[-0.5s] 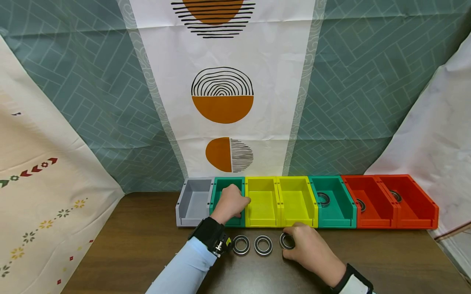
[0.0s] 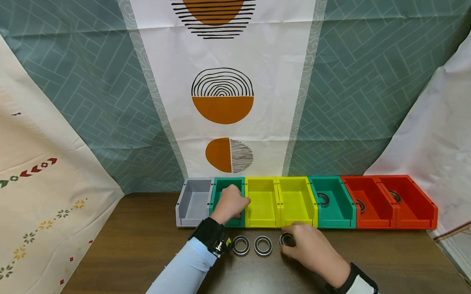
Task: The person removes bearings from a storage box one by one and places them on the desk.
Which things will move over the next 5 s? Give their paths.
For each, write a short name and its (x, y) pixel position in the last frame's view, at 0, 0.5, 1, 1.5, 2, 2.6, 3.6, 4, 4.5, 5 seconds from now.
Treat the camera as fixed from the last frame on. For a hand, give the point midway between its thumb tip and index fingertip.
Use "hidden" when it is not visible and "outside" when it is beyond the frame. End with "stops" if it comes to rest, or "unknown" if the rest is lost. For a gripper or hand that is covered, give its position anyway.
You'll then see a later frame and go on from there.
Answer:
right hand: (280, 241) (296, 204) (315, 189) (318, 194) (319, 201) (316, 201) (318, 206) (321, 209) (323, 211) (322, 199)

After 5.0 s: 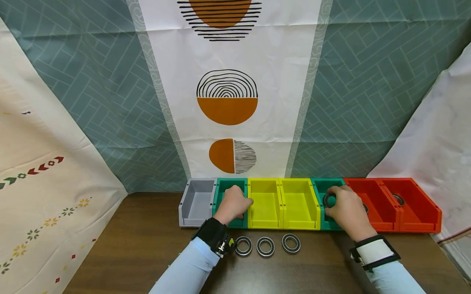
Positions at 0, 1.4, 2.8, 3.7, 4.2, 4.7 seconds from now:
black and silver ring bearing: (330, 200) (319, 216) (314, 242) stops
right hand: (325, 201) (311, 216) (307, 244) (308, 247) (308, 247) (309, 234)

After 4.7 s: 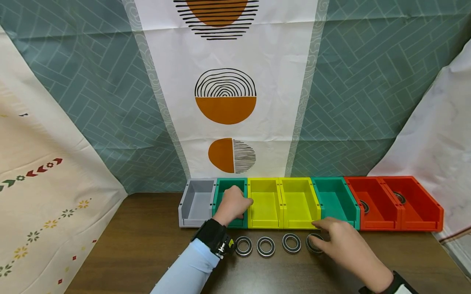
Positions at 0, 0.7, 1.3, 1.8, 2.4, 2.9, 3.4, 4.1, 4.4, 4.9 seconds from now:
black and silver ring bearing: (364, 207) (364, 207) (364, 207) (364, 207) (364, 207) (364, 206) (364, 207) (370, 204) (374, 201) (376, 194)
right hand: (310, 233) (344, 185) (354, 189) (355, 191) (359, 205) (357, 208) (361, 211) (365, 209) (367, 204) (367, 195)

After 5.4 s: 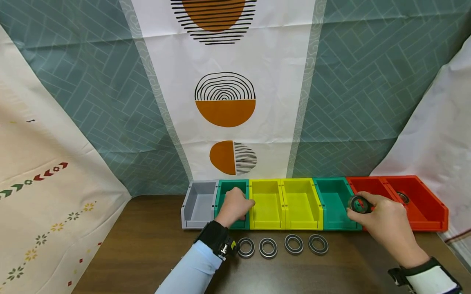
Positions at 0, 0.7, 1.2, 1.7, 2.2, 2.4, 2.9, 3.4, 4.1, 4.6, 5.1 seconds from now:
black and silver ring bearing: (360, 205) (347, 226) (344, 236) (343, 240) (344, 241) stops
right hand: (352, 204) (339, 224) (335, 235) (335, 243) (336, 244) (336, 244) (337, 245) (339, 231) (372, 189) (394, 181) (397, 190)

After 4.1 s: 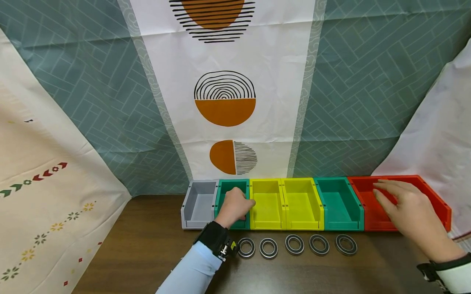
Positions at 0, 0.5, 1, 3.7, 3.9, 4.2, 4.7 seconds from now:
black and silver ring bearing: hidden hidden hidden hidden (413, 206) (423, 199) (416, 190)
right hand: (374, 189) (396, 181) (399, 190) unknown

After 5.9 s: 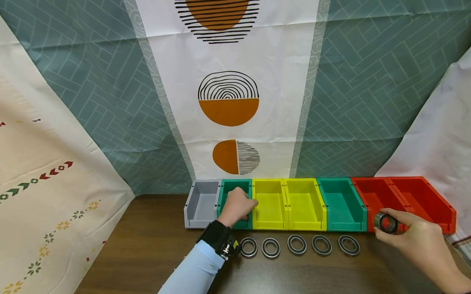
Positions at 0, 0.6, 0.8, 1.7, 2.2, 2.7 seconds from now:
black and silver ring bearing: (386, 222) (386, 239) (386, 241) (388, 245) (388, 244) hidden
right hand: (380, 223) (376, 238) (377, 241) (380, 245) (382, 246) unknown

